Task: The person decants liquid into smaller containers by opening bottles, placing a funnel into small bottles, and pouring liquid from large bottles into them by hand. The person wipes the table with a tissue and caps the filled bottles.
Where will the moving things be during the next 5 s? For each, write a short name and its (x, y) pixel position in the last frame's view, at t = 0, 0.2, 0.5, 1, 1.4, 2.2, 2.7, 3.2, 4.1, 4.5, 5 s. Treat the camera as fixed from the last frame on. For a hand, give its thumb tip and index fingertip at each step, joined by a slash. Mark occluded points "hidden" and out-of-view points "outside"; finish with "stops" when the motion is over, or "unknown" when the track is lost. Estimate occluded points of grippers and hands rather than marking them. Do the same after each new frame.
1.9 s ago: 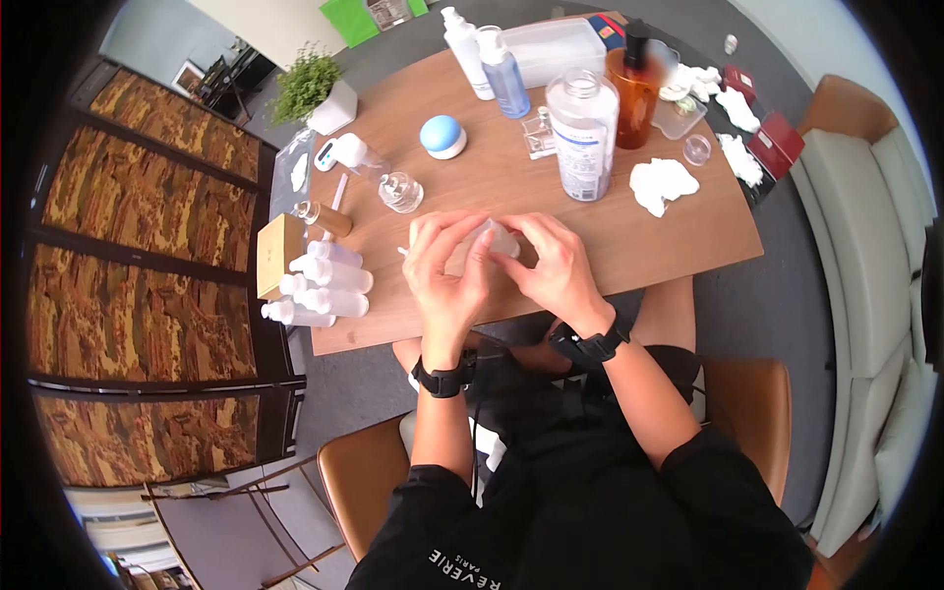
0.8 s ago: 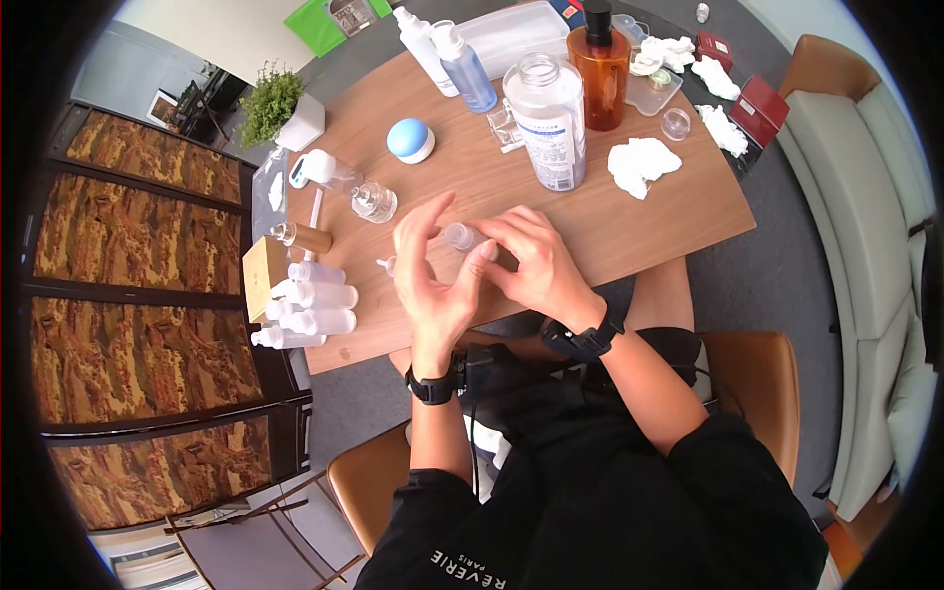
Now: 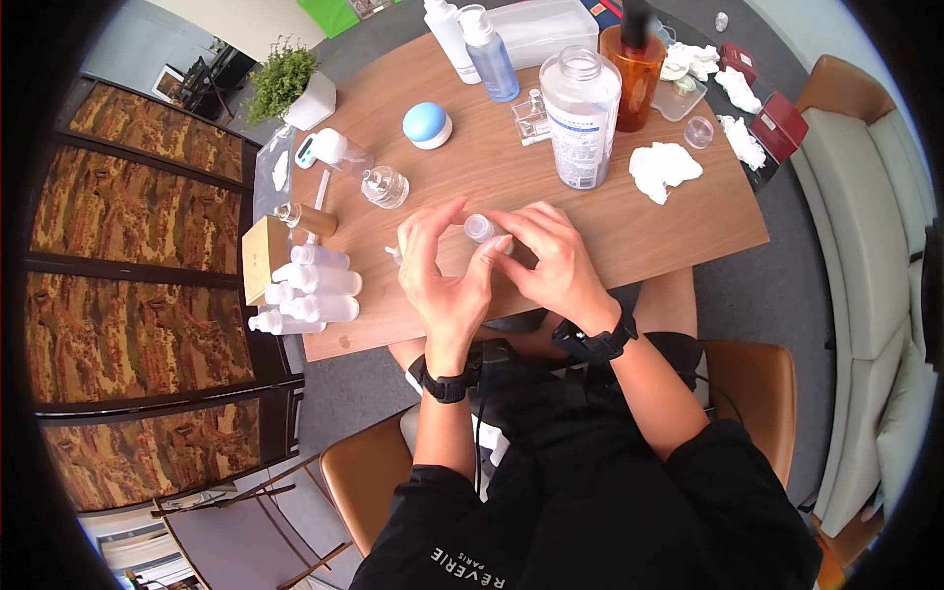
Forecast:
small frosted bottle with cap: (487, 233) (487, 234) (489, 231) (525, 225) (521, 219) (524, 224) (522, 231) (515, 233) (504, 241) (494, 242) (353, 196)
left hand: (491, 239)/(457, 195) (502, 243)/(472, 199) (496, 232)/(460, 206) (491, 243)/(476, 211) (490, 239)/(467, 226) (496, 234)/(474, 218) (486, 240)/(482, 218) (487, 236)/(480, 214) (480, 251)/(482, 228) (477, 251)/(478, 232) (336, 201)/(329, 181)

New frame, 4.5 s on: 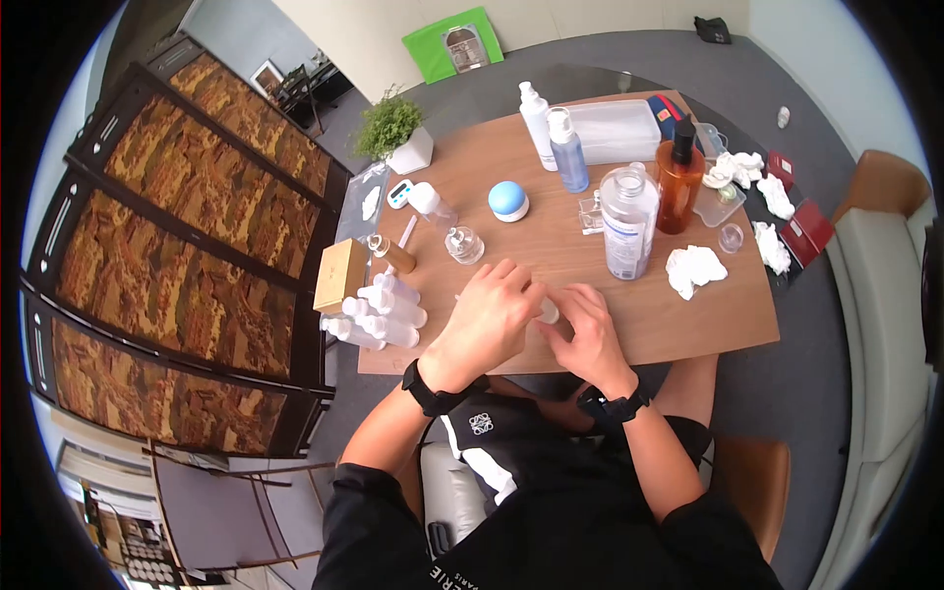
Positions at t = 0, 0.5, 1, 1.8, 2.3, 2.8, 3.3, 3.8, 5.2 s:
small frosted bottle with cap: (544, 310) (438, 245) (419, 276) (430, 286) (420, 281) stops
crumpled white tissue: (695, 270) (695, 270) (695, 270) (695, 270) (686, 274) (655, 307) (539, 307) (541, 313) (628, 303)
left hand: (530, 313)/(534, 298) (430, 248)/(427, 230) (405, 276)/(415, 261) (427, 273)/(426, 259) (472, 324)/(471, 342) (475, 329)/(472, 341) (476, 331)/(471, 340) (480, 328)/(476, 342) (484, 324)/(477, 352)
right hand: (541, 323)/(544, 288) (547, 319)/(549, 296) (549, 320)/(551, 297) (571, 315)/(571, 300) (689, 284)/(689, 265) (652, 331)/(647, 305) (548, 334)/(526, 308) (551, 333)/(535, 317) (647, 321)/(635, 302)

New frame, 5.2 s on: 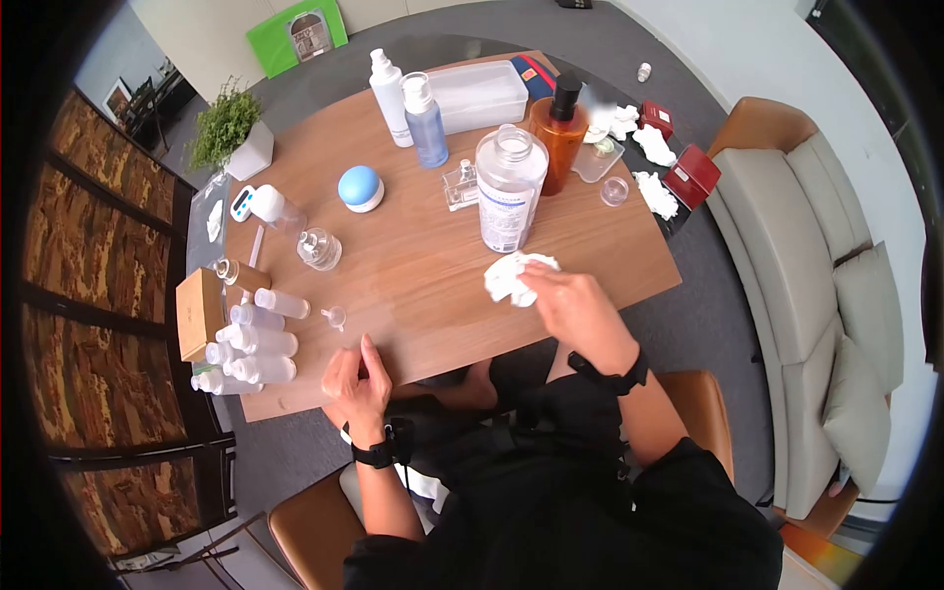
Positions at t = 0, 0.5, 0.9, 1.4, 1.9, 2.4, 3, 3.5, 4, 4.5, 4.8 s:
crumpled white tissue: (516, 277) (546, 233) (542, 244) (518, 286) (472, 303) (476, 303) (483, 294) (612, 222) (598, 220) stops
left hand: (363, 336)/(364, 369) (361, 337)/(361, 371) (361, 339)/(364, 367) (361, 344)/(363, 374) (276, 421)/(295, 372) (299, 408)/(314, 363) (331, 370)/(349, 336) (328, 370)/(350, 337) (330, 367)/(351, 337) (334, 362)/(355, 337) (376, 296)/(377, 286)
right hand: (543, 293)/(525, 275) (561, 247)/(540, 234) (563, 263)/(542, 245) (536, 310)/(522, 288) (491, 324)/(476, 302) (521, 302)/(514, 292) (494, 317)/(502, 306) (619, 245)/(623, 233) (613, 191)/(622, 189) (617, 171)/(619, 162) (584, 260)/(587, 265)

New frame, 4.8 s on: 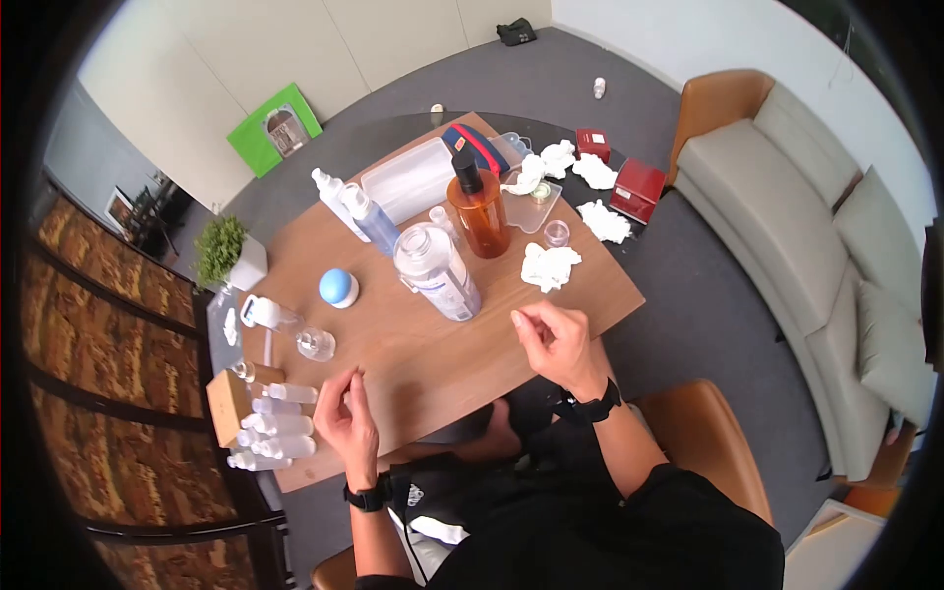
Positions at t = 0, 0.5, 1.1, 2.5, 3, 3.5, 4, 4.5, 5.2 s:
small clear bottle: (443, 221) (443, 221) (430, 207) hidden (428, 384) (422, 383) (418, 379) (419, 384) (429, 377)
small translucent bottle cap: (438, 214) (438, 214) (410, 200) hidden hidden (399, 376) (404, 373) (404, 381) (382, 374)
left hand: (355, 378)/(355, 369) (415, 239)/(405, 211) (409, 214)/(409, 191) (410, 391)/(400, 379) (416, 395)/(404, 384) (404, 385)/(383, 372) (408, 379)/(390, 383) (402, 417)/(409, 384) (398, 376)/(372, 384)
right hand: (516, 314)/(522, 317) (522, 322)/(533, 330) (524, 321)/(533, 328) (423, 387)/(423, 378) (424, 389)/(417, 377) stops

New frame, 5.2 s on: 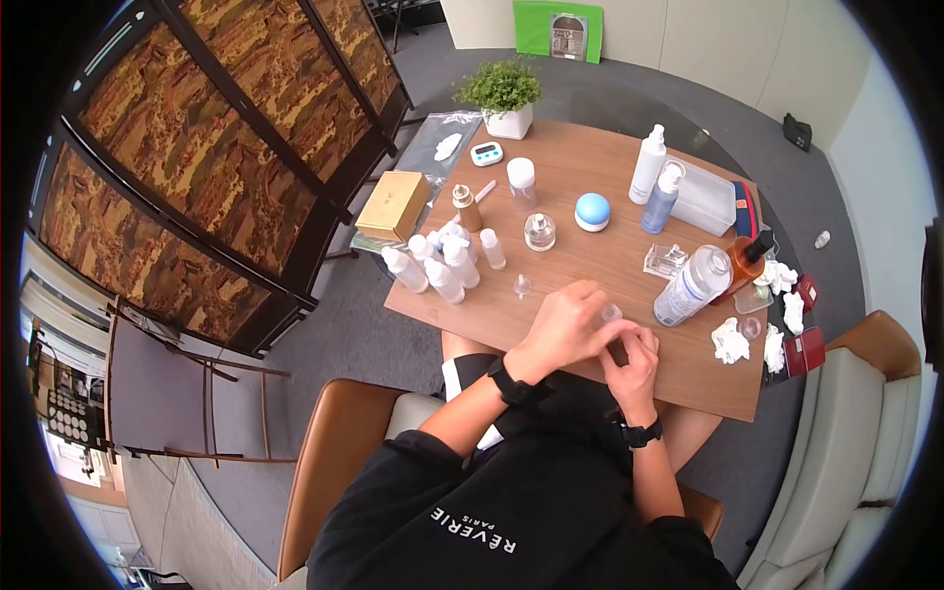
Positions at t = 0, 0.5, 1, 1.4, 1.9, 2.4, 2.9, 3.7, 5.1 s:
small clear bottle: (617, 339) (610, 333) (609, 333) (609, 332) (597, 297) stops
small translucent bottle cap: (609, 313) (538, 304) (536, 308) (529, 304) stops
left hand: (624, 327)/(600, 313) (544, 314)/(535, 295) (541, 316)/(533, 299) (535, 313)/(522, 297) (565, 327)/(563, 317) (511, 298)/(510, 280) (513, 291)/(540, 273) (508, 297)/(536, 285) (533, 282)/(534, 275)
right hand: (599, 345)/(613, 329) (596, 344)/(614, 326) (596, 344)/(613, 327) (596, 342)/(612, 325) (589, 314)/(603, 308) (625, 335)/(632, 319) (639, 342)/(641, 337) stops

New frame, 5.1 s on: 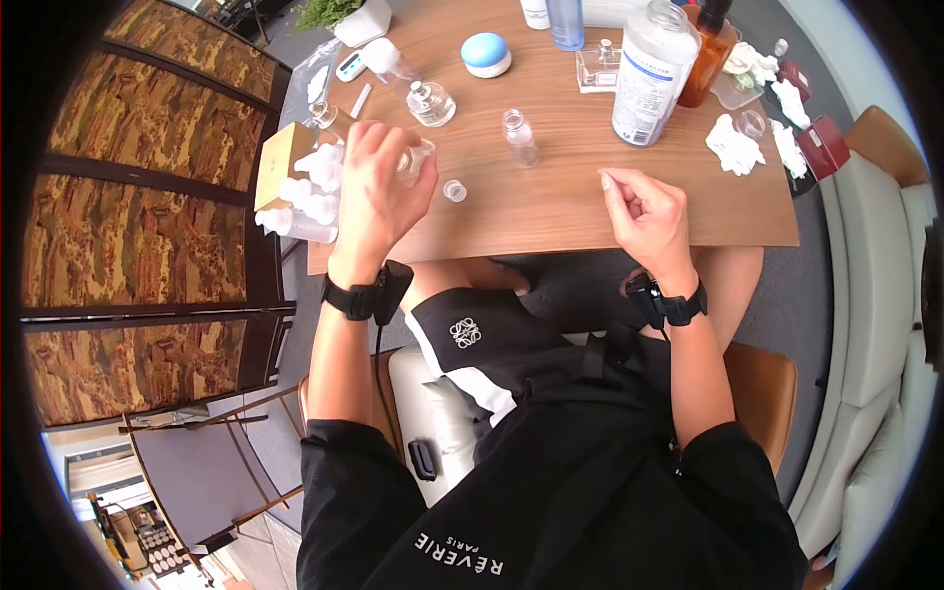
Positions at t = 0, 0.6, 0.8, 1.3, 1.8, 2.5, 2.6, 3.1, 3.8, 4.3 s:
small clear funnel: (416, 158) (489, 104) (501, 107) (516, 133) stops
large clear bottle with blue and white label: (652, 74) (652, 74) (652, 74) (652, 74) (652, 74) (651, 84) (638, 87) (605, 109) (587, 109) (581, 107)
left hand: (428, 158)/(421, 149) (491, 121)/(483, 98) (505, 126)/(499, 91) (523, 159)/(479, 105) (532, 148)/(498, 108) (531, 169)/(490, 122) (532, 166)/(495, 121) (527, 158)/(497, 120) stops
right hand: (605, 184)/(606, 178) (607, 185)/(608, 179) (606, 186)/(607, 179) (607, 185)/(606, 178) (651, 116)/(726, 66) (623, 111)/(664, 40) (620, 118)/(647, 38) (620, 142)/(593, 64) (615, 142)/(572, 73) (613, 135)/(560, 73)

